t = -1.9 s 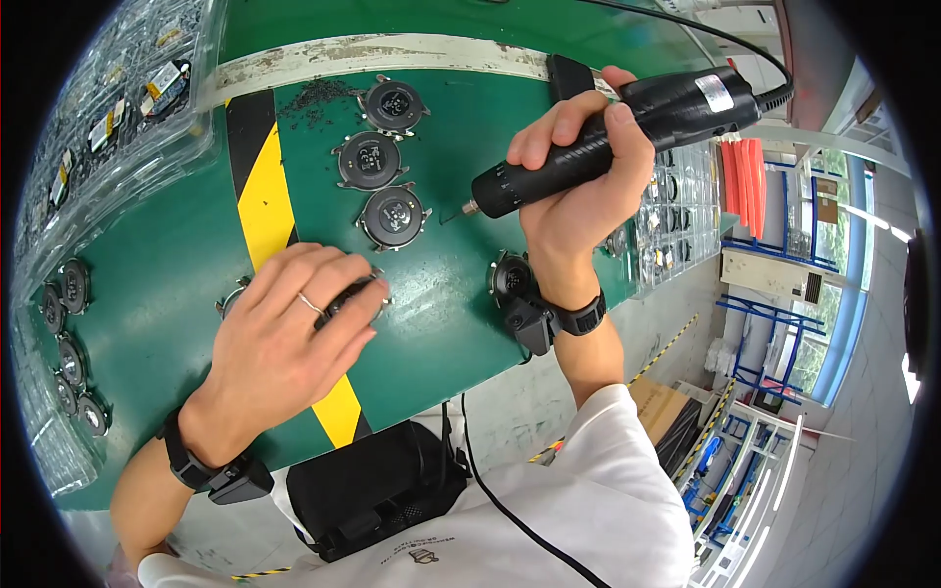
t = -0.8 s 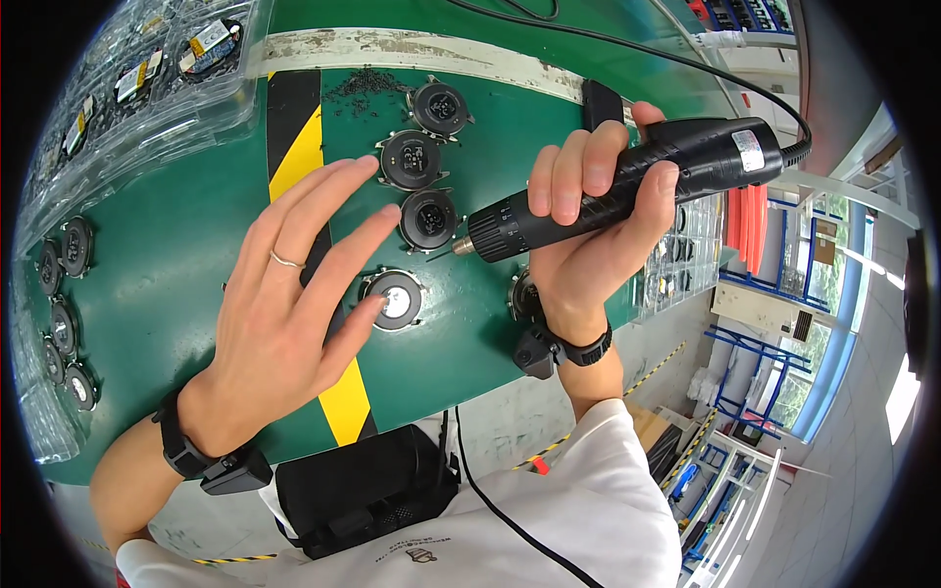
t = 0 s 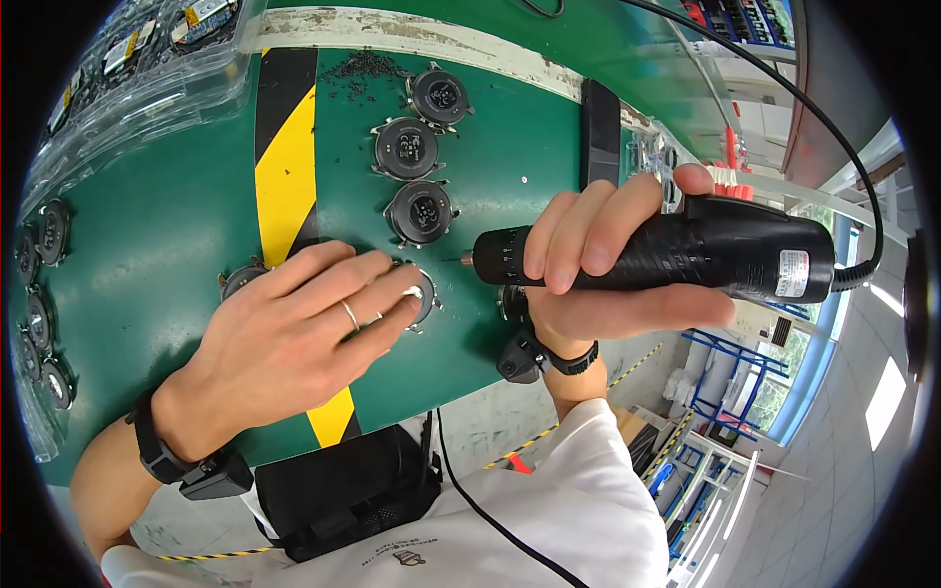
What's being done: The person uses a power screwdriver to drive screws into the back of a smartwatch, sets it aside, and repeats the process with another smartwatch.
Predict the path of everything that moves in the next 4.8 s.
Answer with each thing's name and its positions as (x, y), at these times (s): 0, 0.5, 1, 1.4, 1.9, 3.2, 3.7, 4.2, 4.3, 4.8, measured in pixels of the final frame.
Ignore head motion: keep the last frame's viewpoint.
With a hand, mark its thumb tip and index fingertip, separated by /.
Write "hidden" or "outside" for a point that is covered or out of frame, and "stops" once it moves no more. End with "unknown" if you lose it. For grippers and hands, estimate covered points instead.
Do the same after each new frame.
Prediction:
black power screwdriver: (654, 253) (585, 266) (542, 269) (532, 273) (518, 277) (500, 289) stops
left hand: (356, 346)/(402, 299) (369, 355)/(403, 267) (363, 347)/(383, 267) (362, 349)/(379, 273) (361, 352)/(379, 275) (357, 357)/(374, 281) unknown
right hand: (735, 342)/(696, 153) (694, 385)/(675, 150) (651, 395)/(611, 180) (639, 398)/(594, 201) (628, 406)/(566, 221) (610, 417)/(533, 242) (607, 418)/(546, 226) (603, 414)/(531, 241) (603, 416)/(522, 244) (603, 415)/(536, 230)

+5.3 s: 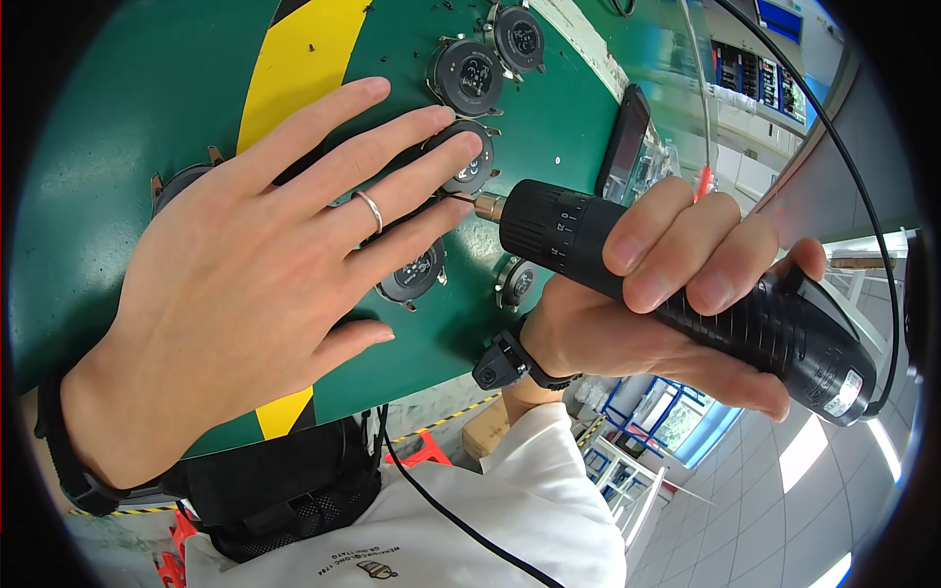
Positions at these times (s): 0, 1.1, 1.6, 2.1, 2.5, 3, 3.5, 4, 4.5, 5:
black power screwdriver: hidden (691, 301) (685, 298) (679, 303) (677, 306) (681, 312) (802, 290) (856, 295) (810, 225) (816, 233)
round black smartwatch: (412, 268) (412, 268) (412, 268) (412, 268) (412, 268) (412, 268) (412, 268) (412, 268) (416, 248) (408, 250)
left hand: (354, 334)/(432, 218) (356, 335)/(407, 224) (356, 335)/(398, 231) (357, 333)/(398, 230) (357, 335)/(401, 231) (354, 334)/(403, 226) (404, 281)/(433, 195) (535, 223)/(592, 182) (518, 273)/(622, 214) (479, 314)/(566, 288)

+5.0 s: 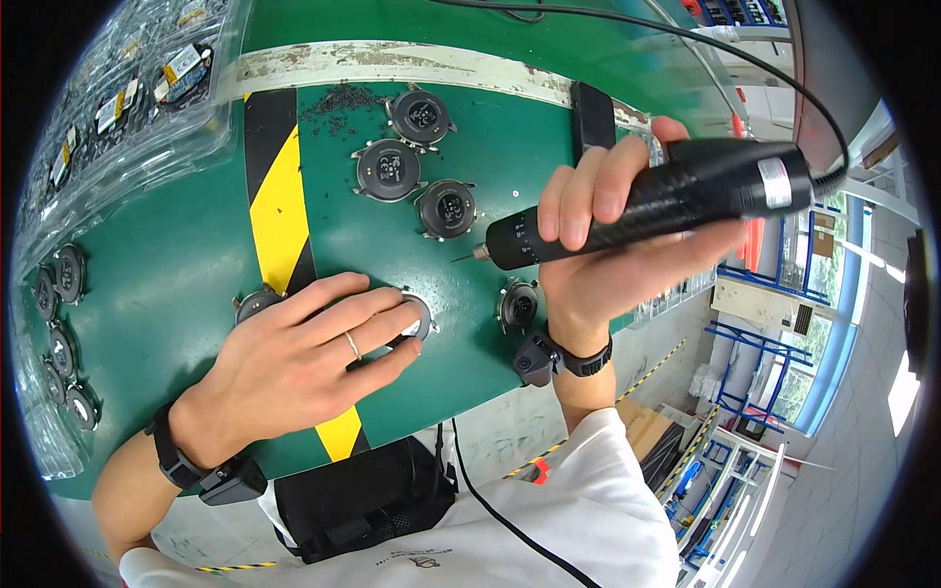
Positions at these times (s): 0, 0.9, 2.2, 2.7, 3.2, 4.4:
black power screwdriver: (647, 203) (588, 225) (533, 304) (520, 306) (499, 334) (456, 344)
round black smartwatch: (447, 209) (434, 212) (522, 243) stops
left hand: (366, 364)/(406, 342) (351, 347)/(376, 329) (356, 345)/(369, 330) (355, 342)/(364, 330) (358, 344)/(364, 336) (336, 345)/(333, 324)
right hand: (758, 251)/(662, 103) (690, 336)/(660, 148) (654, 389)/(569, 246) (642, 386)/(548, 250) (613, 432)/(502, 299) (565, 450)/(473, 334)

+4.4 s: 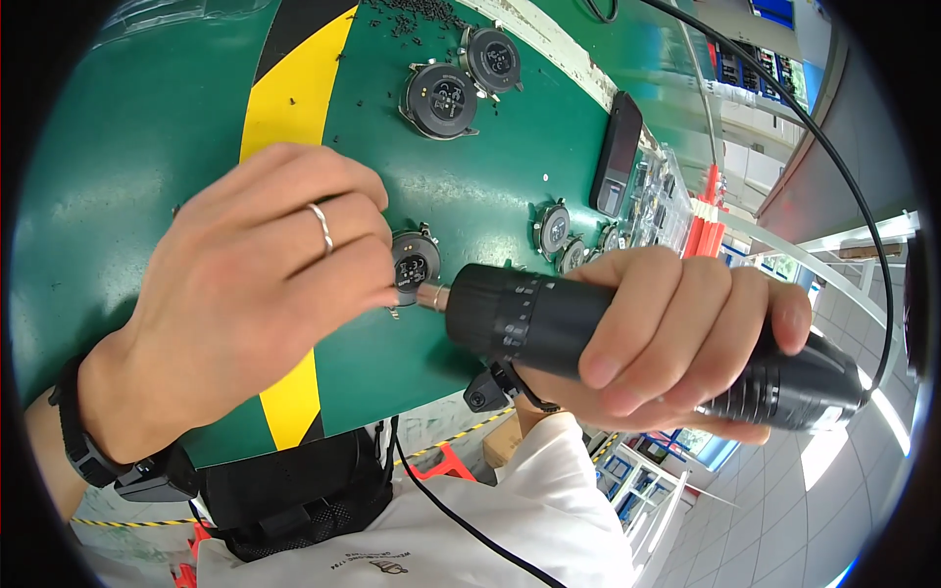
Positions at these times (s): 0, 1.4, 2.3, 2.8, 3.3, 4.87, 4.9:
black power screwdriver: (647, 341) (672, 307) (670, 338) (683, 337) (681, 316) (667, 307) (666, 307)
round black smartwatch: (409, 268) (447, 274) (455, 286) (457, 285) (463, 285) (430, 254) (430, 254)
left hand: (352, 304)/(366, 267) (374, 302)/(407, 287) (378, 317)/(413, 293) (380, 313)/(419, 292) (377, 305)/(445, 242) (379, 293)/(421, 273) (380, 293)/(422, 274)
right hand: (778, 465)/(804, 340) (762, 406)/(788, 274) (743, 466)/(772, 326) (764, 446)/(794, 326) (773, 396)/(792, 278) (753, 409)/(790, 274) (753, 409)/(789, 275)

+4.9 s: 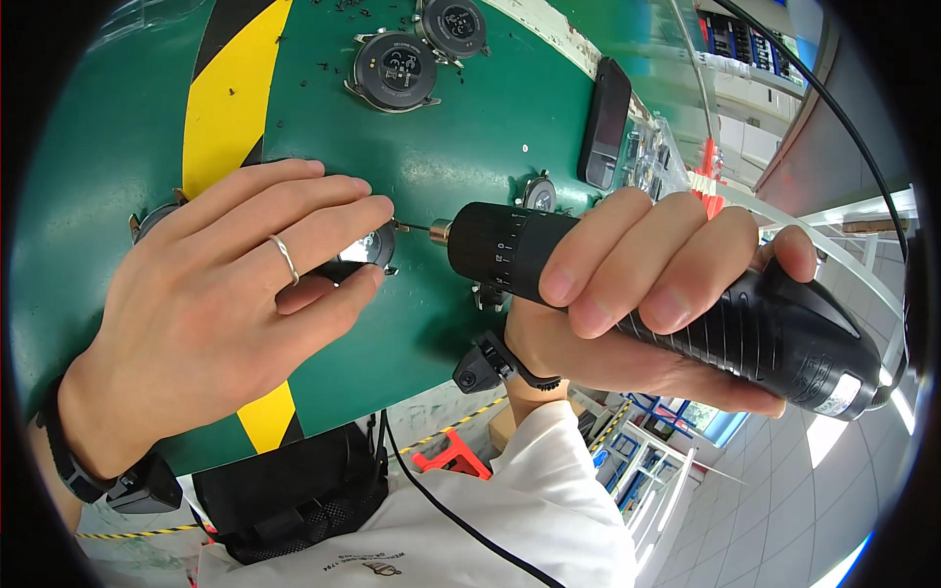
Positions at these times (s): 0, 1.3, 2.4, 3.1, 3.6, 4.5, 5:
black power screwdriver: (659, 297) (667, 330) (647, 336) (622, 339) (604, 402) hidden hidden
round black smartwatch: (357, 244) (341, 254) (347, 243) (341, 245) (340, 245) hidden hidden
left hand: (310, 293)/(352, 268) (301, 302)/(338, 278) (289, 287)/(338, 242) (288, 301)/(324, 258) (288, 306)/(318, 264) unknown
right hand: (771, 430)/(835, 254) (784, 483)/(851, 310) (764, 469)/(826, 286) (756, 484)/(815, 304) (732, 532)/(790, 392) unknown

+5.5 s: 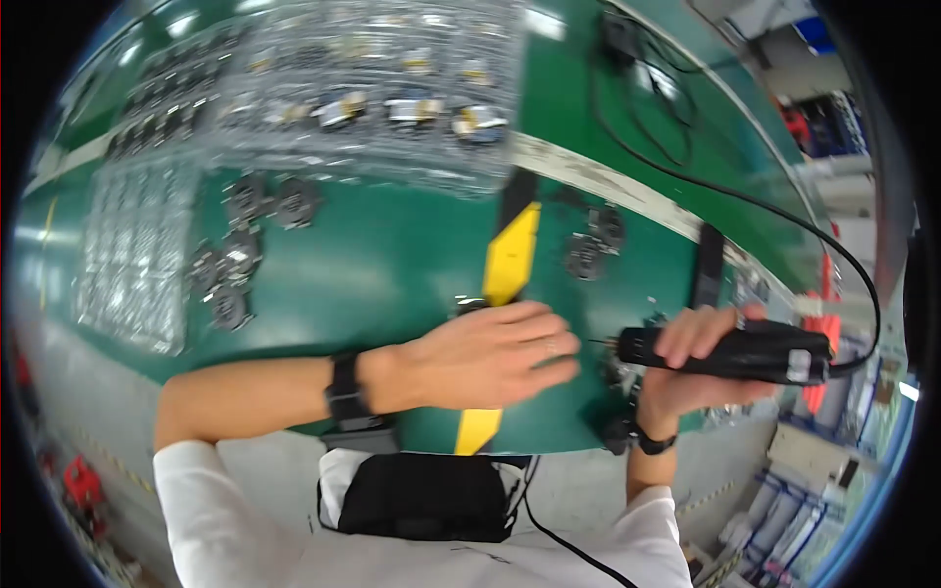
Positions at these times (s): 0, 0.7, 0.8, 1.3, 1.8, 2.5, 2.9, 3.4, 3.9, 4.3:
black power screwdriver: (723, 353) (714, 342) (713, 340) (701, 332) (700, 333) (690, 336) (682, 336) (683, 337) (678, 339) (689, 329)
round black smartwatch: (473, 309) (505, 301) (509, 300) (578, 308) (579, 321) (577, 323) (576, 324) (577, 325) stops
left hand: (532, 376)/(563, 360) (559, 339)/(574, 325) (546, 332)/(558, 317) (544, 342)/(571, 325) (552, 344)/(579, 329) (550, 344)/(574, 330) (549, 346)/(572, 332) (549, 349)/(572, 335) (545, 361)/(575, 339) (547, 337)/(579, 298)
right hand: (778, 404)/(752, 296) (744, 393)/(715, 284) (747, 396)/(718, 293) (744, 380)/(723, 286) (740, 378)/(725, 290) (735, 382)/(720, 294) (729, 380)/(708, 297) (728, 384)/(701, 308) (730, 379)/(709, 300) (742, 361)/(718, 286)

